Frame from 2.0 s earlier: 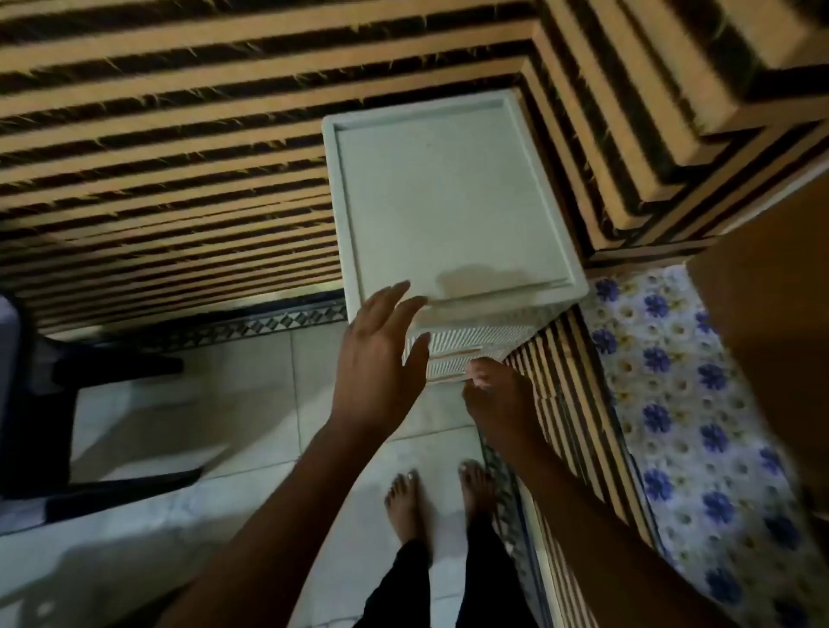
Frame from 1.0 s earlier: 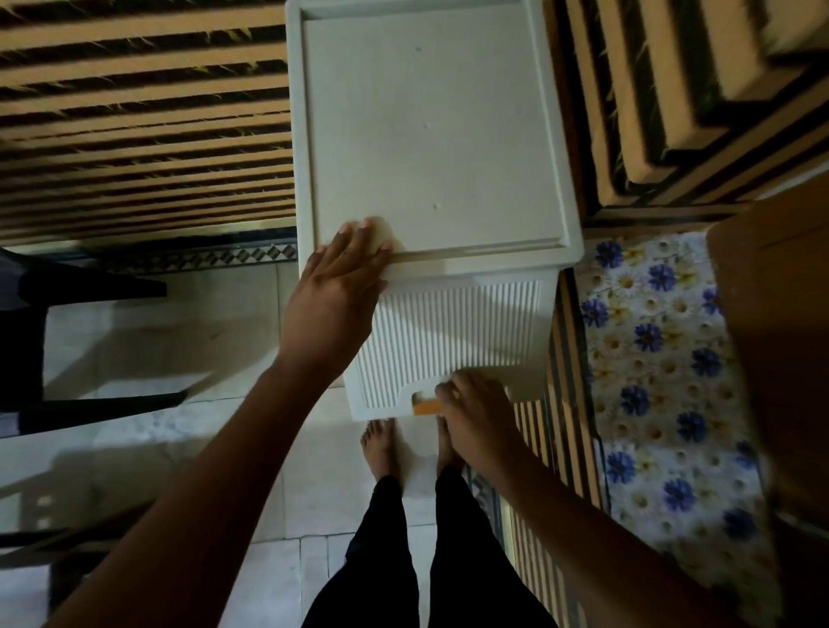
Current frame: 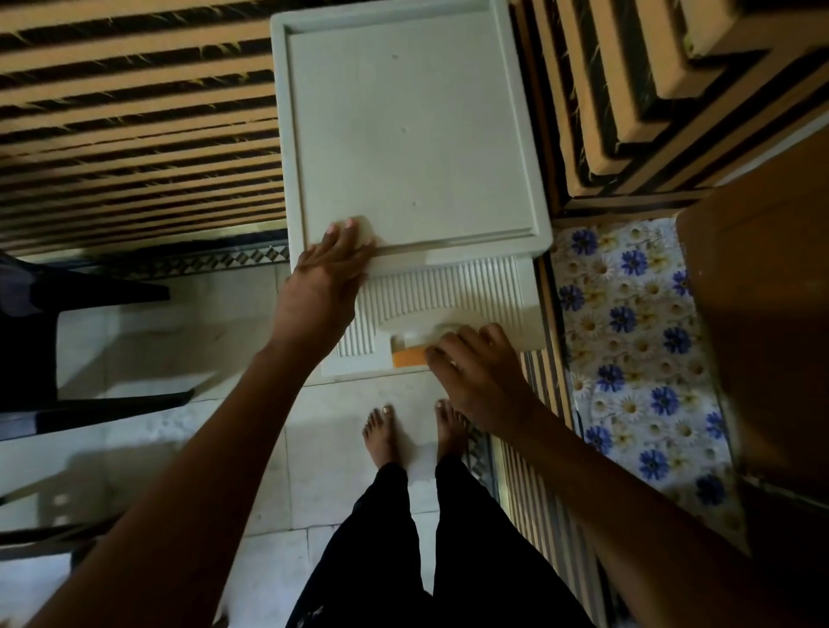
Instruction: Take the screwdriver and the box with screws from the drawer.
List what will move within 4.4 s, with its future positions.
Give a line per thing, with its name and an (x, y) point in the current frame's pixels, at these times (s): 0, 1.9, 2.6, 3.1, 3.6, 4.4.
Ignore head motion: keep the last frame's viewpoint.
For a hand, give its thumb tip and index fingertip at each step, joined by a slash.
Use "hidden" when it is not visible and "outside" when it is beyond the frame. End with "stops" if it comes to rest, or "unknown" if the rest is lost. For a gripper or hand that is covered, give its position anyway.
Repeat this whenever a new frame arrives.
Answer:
yellow screwdriver: hidden hidden (412, 349) (374, 176) (378, 181) (382, 184)
cream plastic box with screws: hidden (470, 288) (505, 341) (462, 176) (459, 156) (461, 156)
white ribbed drawer door with orange handle: (431, 315) (424, 281) (424, 281) (424, 281) (424, 281) (432, 299)
right hand: (450, 343)/(442, 346) (458, 292)/(464, 300) (509, 382)/(508, 386) (462, 206)/(457, 226) (470, 206)/(473, 218) (452, 352)/(447, 337)

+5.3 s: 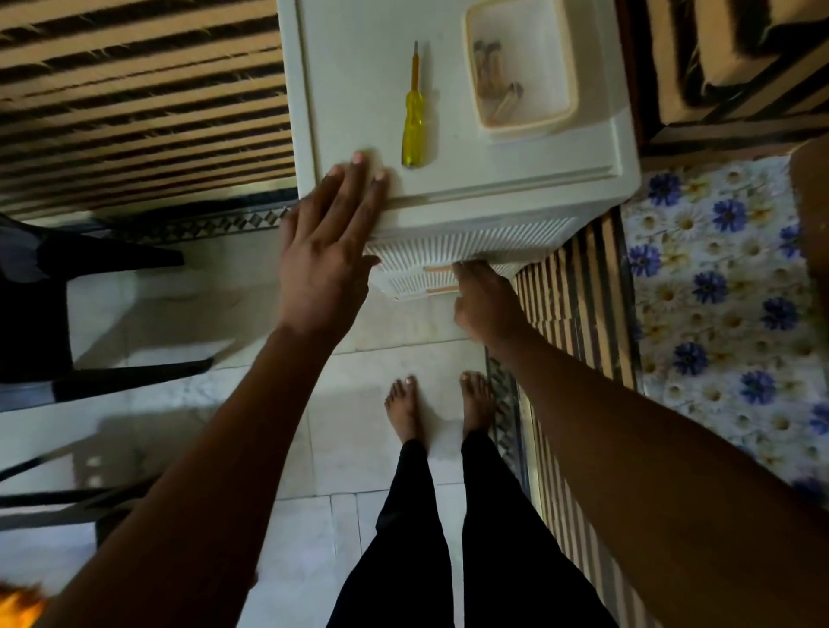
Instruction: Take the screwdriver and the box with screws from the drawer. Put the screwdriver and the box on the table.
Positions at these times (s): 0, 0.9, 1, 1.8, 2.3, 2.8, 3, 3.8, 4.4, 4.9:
yellow screwdriver: (413, 110) (413, 110) (413, 110) (413, 110) (408, 99) (334, 110) (224, 166) outside outside outside
cream plastic box with screws: (521, 62) (521, 62) (521, 62) (521, 62) (508, 71) (445, 81) (344, 148) outside outside outside
white ribbed drawer door with orange handle: (466, 249) (467, 245) (468, 246) (462, 217) stops
left hand: (367, 244)/(365, 170) (364, 229)/(365, 169) (360, 227)/(364, 168) (407, 179)/(379, 160) (402, 114)/(392, 125) (347, 135)/(354, 147) (253, 206)/(263, 209) outside outside outside
right hand: (461, 304)/(459, 266) (454, 257)/(505, 260) (451, 268)/(530, 248) (548, 201)/(558, 199) (530, 85)/(561, 94) (469, 88)/(502, 107) (378, 162)/(407, 138) outside outside outside

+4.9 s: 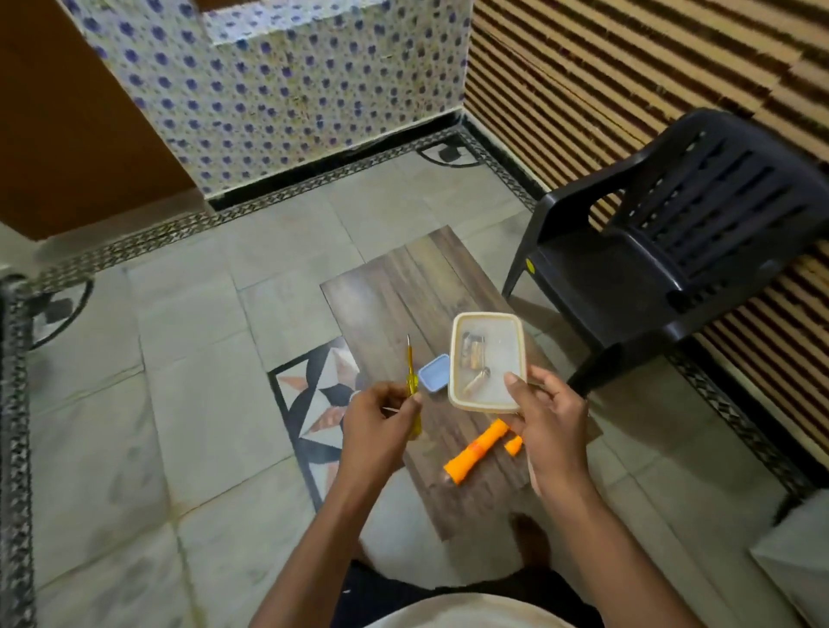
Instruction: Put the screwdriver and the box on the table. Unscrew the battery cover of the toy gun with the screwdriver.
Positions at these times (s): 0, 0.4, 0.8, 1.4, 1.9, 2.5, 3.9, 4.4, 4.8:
yellow screwdriver: (413, 385) (315, 334) (344, 302) (378, 296) (390, 297) hidden (384, 299) stops
cream plastic box with screws: (488, 361) (388, 344) (394, 325) (408, 320) stops
left hand: (415, 392)/(417, 397) (315, 339)/(311, 343) (341, 302)/(338, 308) (374, 300)/(366, 301) (382, 298)/(385, 294) (393, 269)/(393, 268) outside outside outside
right hand: (506, 379)/(512, 367) (392, 363)/(401, 370) (397, 334)/(400, 346) (408, 327)/(410, 333) (408, 336)/(409, 340) (401, 312)/(401, 313) outside outside outside

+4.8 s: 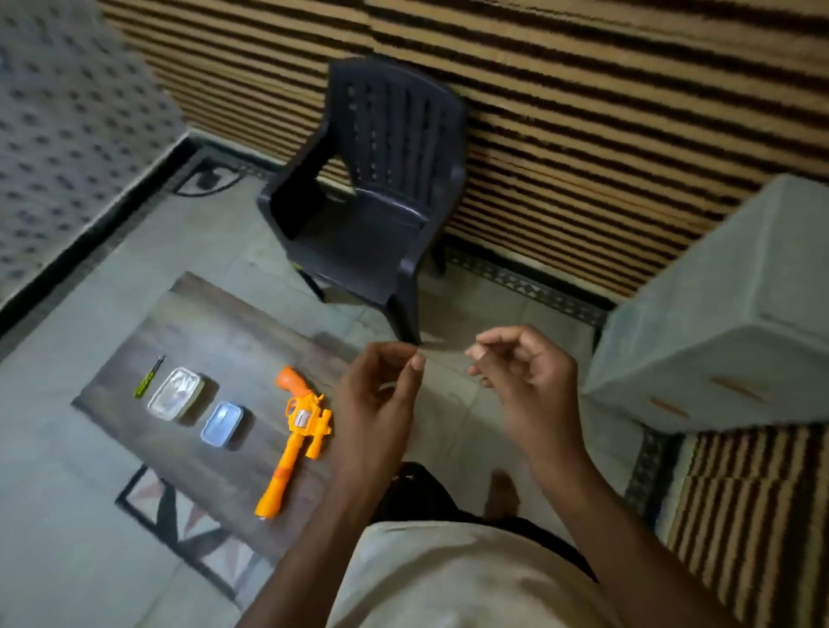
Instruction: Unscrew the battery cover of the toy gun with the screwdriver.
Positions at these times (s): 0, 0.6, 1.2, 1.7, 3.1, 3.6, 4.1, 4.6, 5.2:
yellow screwdriver: (148, 378) (148, 378) (148, 378) (148, 378) (148, 378) (148, 378) (148, 378) (143, 382) (194, 354)
left hand: (415, 358)/(418, 361) (316, 259)/(317, 260) (146, 294)/(146, 289) (52, 323)/(46, 318) (167, 405)/(161, 407) (187, 369)/(184, 371) (229, 328)/(221, 334) (238, 348)/(228, 361) (253, 352)/(246, 359)
right hand: (478, 349)/(481, 342) (359, 222)/(358, 215) (168, 247)/(161, 243) (47, 289)/(41, 289) (143, 394)/(139, 396) (167, 359)/(165, 360) (184, 310)/(183, 312) (154, 369)/(143, 372) (202, 343)/(206, 342)

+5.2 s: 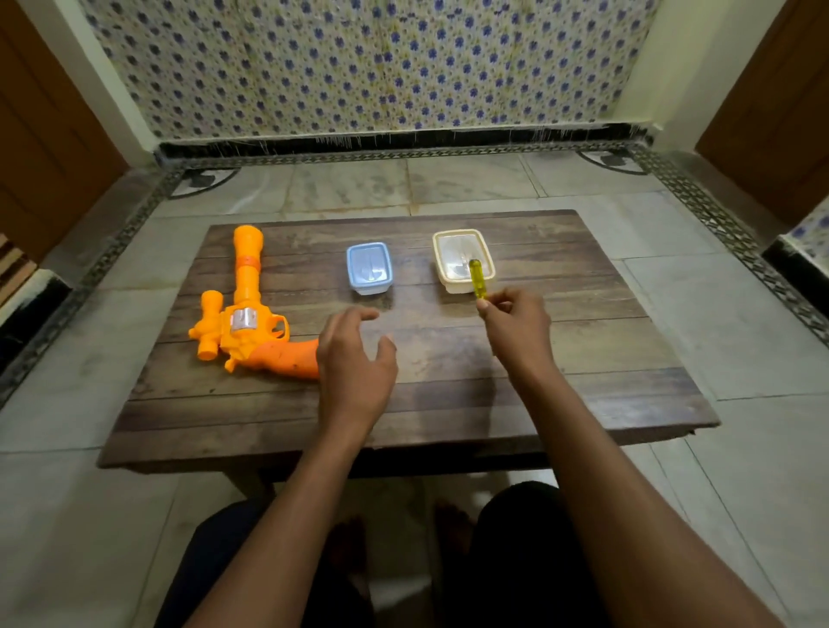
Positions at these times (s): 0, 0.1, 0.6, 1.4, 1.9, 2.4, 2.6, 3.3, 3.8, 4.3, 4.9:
yellow screwdriver: (479, 289) (440, 298) (343, 315) (338, 302) (330, 298) (329, 298) (330, 297) (316, 307) (312, 313) stops
orange toy gun: (246, 317) (246, 317) (246, 317) (253, 295) (261, 293) stops
left hand: (382, 342)/(376, 319) (335, 335)/(325, 316) (278, 328)/(206, 336) (279, 308)/(256, 304) (291, 308)/(272, 305) (293, 309)/(270, 308) (292, 309)/(269, 309) (293, 306)/(266, 313) (292, 309)/(274, 311) (294, 311)/(277, 313) (296, 310)/(280, 309)
right hand: (477, 300)/(476, 307) (438, 303)/(435, 309) (342, 319)/(333, 325) (333, 300)/(335, 284) (326, 302)/(333, 272) (327, 303)/(333, 278) (325, 303)/(333, 278) (314, 315)/(309, 273) (316, 306)/(308, 285) (319, 312)/(297, 285) (303, 301)/(296, 284)

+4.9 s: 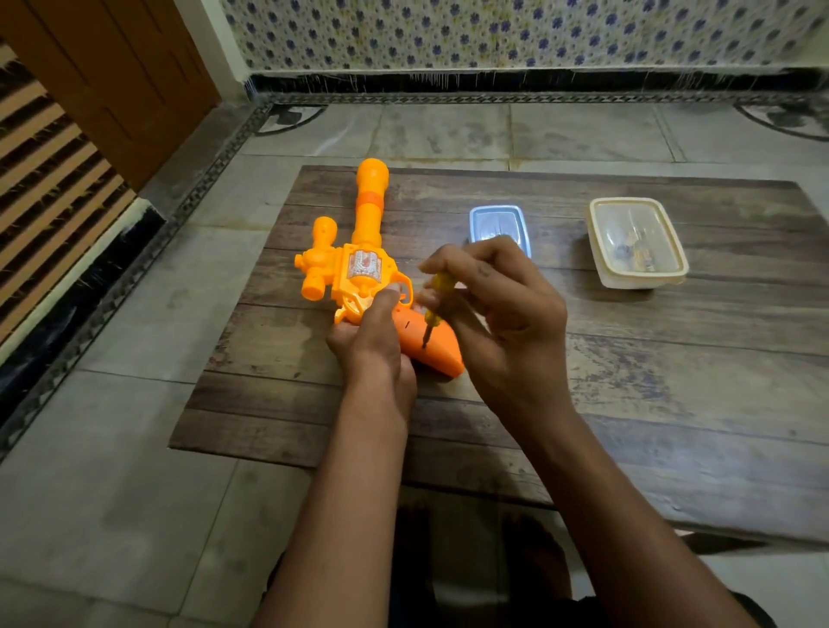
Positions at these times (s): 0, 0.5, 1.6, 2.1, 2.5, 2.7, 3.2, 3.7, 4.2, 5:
yellow screwdriver: (434, 308) (435, 306) (427, 297) (431, 292) (432, 291) (435, 286) (436, 291) (437, 289) (438, 282) (444, 284)
right hand: (434, 289)/(429, 262) (444, 279)/(430, 245) (444, 276)/(423, 231) (428, 270)/(422, 232) (442, 273)/(434, 225) (436, 274)/(428, 232) (445, 275)/(433, 233) (438, 273)/(435, 228) (437, 276)/(431, 228) (449, 267)/(443, 217)

